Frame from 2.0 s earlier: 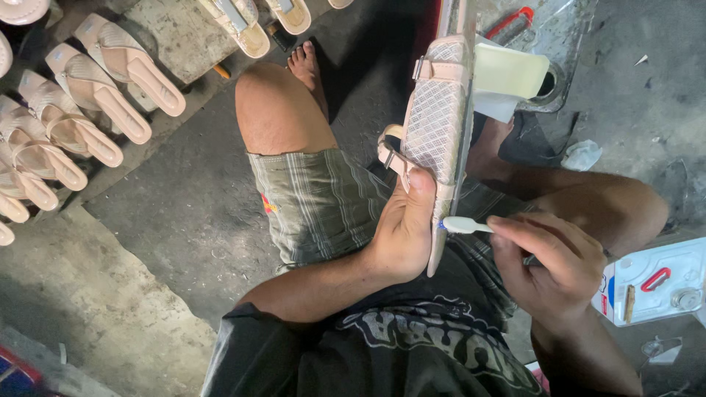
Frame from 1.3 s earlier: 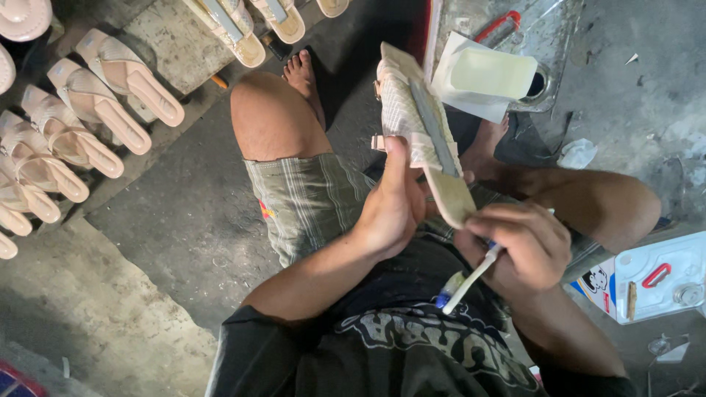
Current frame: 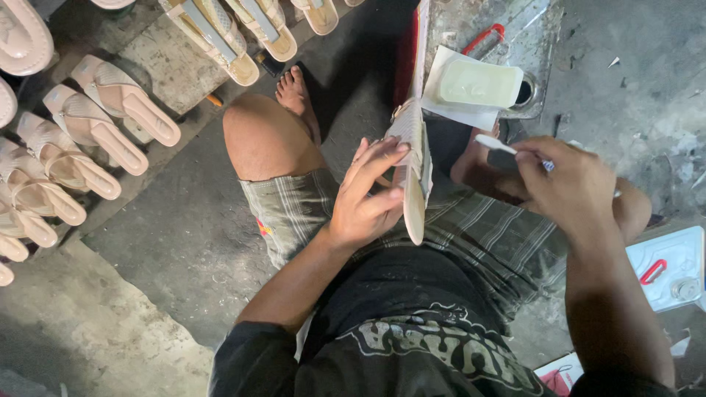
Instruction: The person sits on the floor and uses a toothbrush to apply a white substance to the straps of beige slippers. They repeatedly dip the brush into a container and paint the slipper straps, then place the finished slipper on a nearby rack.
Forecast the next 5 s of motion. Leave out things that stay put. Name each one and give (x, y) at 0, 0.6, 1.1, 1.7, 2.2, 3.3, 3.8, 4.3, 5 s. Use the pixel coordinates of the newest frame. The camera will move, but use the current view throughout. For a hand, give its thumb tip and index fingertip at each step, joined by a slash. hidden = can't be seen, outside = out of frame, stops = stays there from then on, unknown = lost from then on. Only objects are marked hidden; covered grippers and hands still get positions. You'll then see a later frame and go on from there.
white and blue toothbrush: (532, 160) (481, 221) (471, 235) (497, 205) (504, 208) (535, 138) (498, 187) (498, 188) (492, 213)
beige slipper with buckled woven strap: (414, 165) (435, 172) (433, 177) (462, 218) (457, 241) (415, 206) (445, 229) (446, 232) (442, 227)
left hand: (419, 191)/(402, 183) (436, 217)/(437, 214) (439, 203)/(431, 181) (459, 256)/(452, 176) (458, 272)/(440, 163) (397, 182)/(417, 171) (439, 221)/(455, 204) (439, 221)/(458, 205) (427, 208)/(447, 202)
right hand: (520, 152)/(517, 143) (476, 222)/(476, 211) (470, 239)/(472, 229) (497, 205)/(502, 195) (505, 201)/(515, 199) (525, 132)/(523, 124) (497, 188)/(504, 180) (503, 188)/(505, 178) (494, 211)/(497, 200)

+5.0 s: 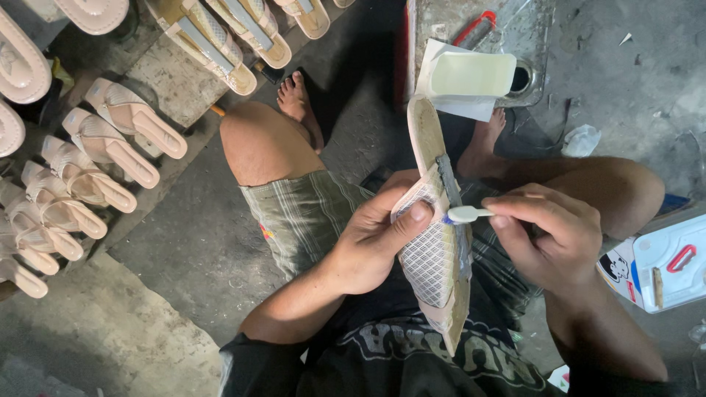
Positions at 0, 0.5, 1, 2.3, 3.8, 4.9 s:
white and blue toothbrush: (491, 213) (520, 95) (549, 133) (483, 258) (490, 271) (631, 127)
beige slipper with buckled woven strap: (437, 229) (439, 240) (425, 210) (426, 206) (422, 202) (474, 176)
left hand: (420, 212)/(441, 204) (415, 207)/(438, 185) (406, 195)/(420, 174) (411, 206)/(423, 183) (406, 196)/(418, 174) (448, 256)/(437, 218)
right hand: (494, 211)/(495, 200) (514, 93)/(510, 84) (535, 126)/(534, 124) (488, 257)/(491, 245) (493, 269)/(492, 254) (540, 198)/(552, 139)

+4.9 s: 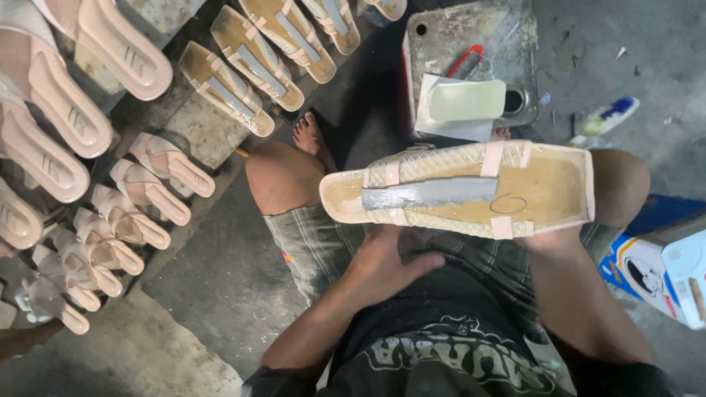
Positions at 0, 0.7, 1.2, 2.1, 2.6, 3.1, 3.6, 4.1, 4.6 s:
white and blue toothbrush: (585, 132) (457, 155) (457, 168) (408, 167) (387, 207) (383, 224) (453, 241) (574, 239) (563, 171)
beige slipper with buckled woven strap: (461, 190) (405, 163) (179, 167) (181, 155) (219, 135) stops
beige slipper with woven strap: (172, 165) (172, 165) (172, 165) (172, 165) (172, 165) (51, 279) (353, 162) (495, 195) (480, 247)
left hand: (444, 265)/(431, 231) (349, 266)/(272, 166) (216, 170)/(166, 190) (201, 145)/(152, 168) (172, 225)/(192, 224) (177, 245)/(184, 241) (358, 278)/(365, 267) (427, 220)/(423, 183) (415, 213)/(427, 186)
right hand: (517, 202)/(521, 149) (468, 170)/(441, 145) (423, 190)/(451, 172) (392, 179)/(398, 164) (378, 226)/(389, 221) (369, 240)/(384, 237) (437, 255)/(434, 258) (527, 284)/(552, 265) (562, 181)/(577, 162)

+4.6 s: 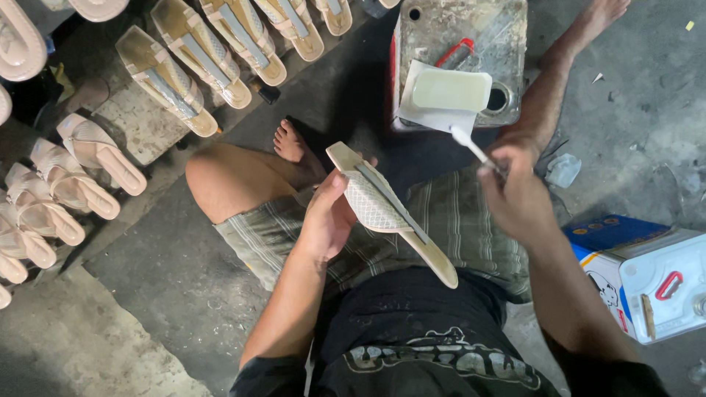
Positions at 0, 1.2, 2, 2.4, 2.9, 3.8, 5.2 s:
white and blue toothbrush: (483, 158) (439, 204) (435, 219) (448, 218) (451, 226) (451, 205) (438, 197)
beige slipper with woven strap: (388, 213) (381, 162) (391, 174) (405, 198) (404, 200) (386, 229) (400, 226)
left hand: (338, 177)/(360, 157) (411, 222)/(393, 211) (416, 234)/(387, 207) (419, 249)/(393, 201) (418, 259)/(388, 175) (380, 221)/(396, 164) (395, 231)/(382, 162)
right hand: (481, 167)/(497, 151) (450, 212)/(446, 200) (442, 221)/(443, 210) (455, 217)/(456, 208) (457, 224)/(459, 216) (456, 201)/(460, 194) (443, 198)/(441, 188)

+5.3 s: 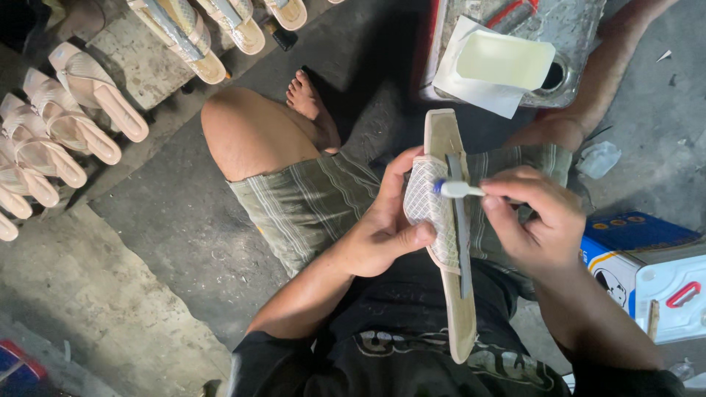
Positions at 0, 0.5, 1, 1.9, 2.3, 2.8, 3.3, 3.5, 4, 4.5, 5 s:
white and blue toothbrush: (483, 193) (490, 201) (491, 221) (533, 77) (539, 90) (486, 188) (490, 233) (502, 243) (504, 233) (560, 300) (643, 247)
beige slipper with woven strap: (446, 232) (449, 248) (447, 248) (439, 242) (426, 214) (451, 231) (432, 204) (425, 198) (424, 198) (425, 179) (468, 169)
left hand: (430, 231)/(423, 150) (436, 263)/(434, 175) (429, 253)/(430, 164) (400, 216)/(424, 164) (397, 193)/(391, 138) (436, 228)/(422, 146) (416, 199)/(387, 125) (416, 199)/(381, 125) (422, 205)/(383, 128) (391, 161)/(373, 120) (450, 187)/(444, 132)
right hand: (488, 193)/(491, 184) (500, 204)/(499, 190) (499, 217)/(503, 208) (535, 78)/(535, 72) (565, 95)/(566, 91) (493, 194)/(494, 180) (496, 230)/(500, 220) (505, 240)/(507, 228) (509, 232)/(512, 221) (499, 263)/(520, 251) (545, 221)/(568, 218)

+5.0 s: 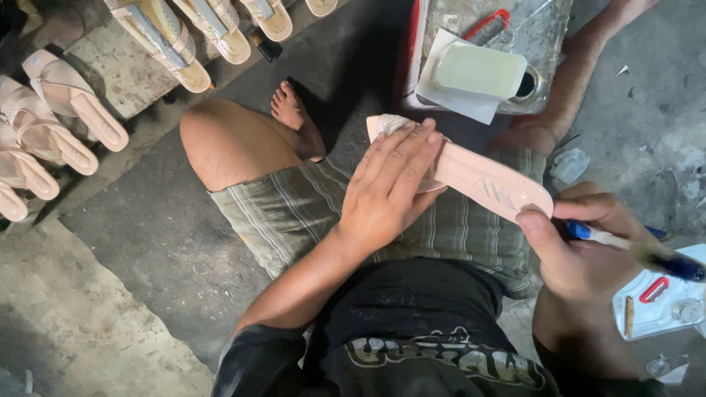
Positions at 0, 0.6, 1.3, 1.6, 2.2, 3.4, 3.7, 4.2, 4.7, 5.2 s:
white and blue toothbrush: (623, 245) (523, 91) (454, 227) (459, 216) (467, 244) (492, 173) (481, 195) (504, 220) (516, 90) (482, 195)
beige slipper with woven strap: (458, 171) (394, 179) (418, 205) (423, 199) (417, 183) (439, 214) (427, 209) (432, 205) (415, 193) (420, 170)
left hand: (440, 189)/(435, 134) (423, 201)/(374, 143) (435, 216)/(412, 204) (428, 206)/(414, 204) (424, 187)/(411, 171) (426, 232)/(438, 162) (421, 220)/(428, 154) (413, 213)/(430, 159) (390, 182)/(407, 178) (402, 183)/(418, 178)
right hand: (531, 221)/(553, 219) (521, 89)/(517, 81) (471, 232)/(465, 218) (468, 224)/(466, 212) (473, 247)/(475, 236) (496, 179)/(504, 169) (486, 194)/(494, 188) (509, 218)/(509, 209) (517, 86)/(516, 82) (487, 206)/(486, 188)

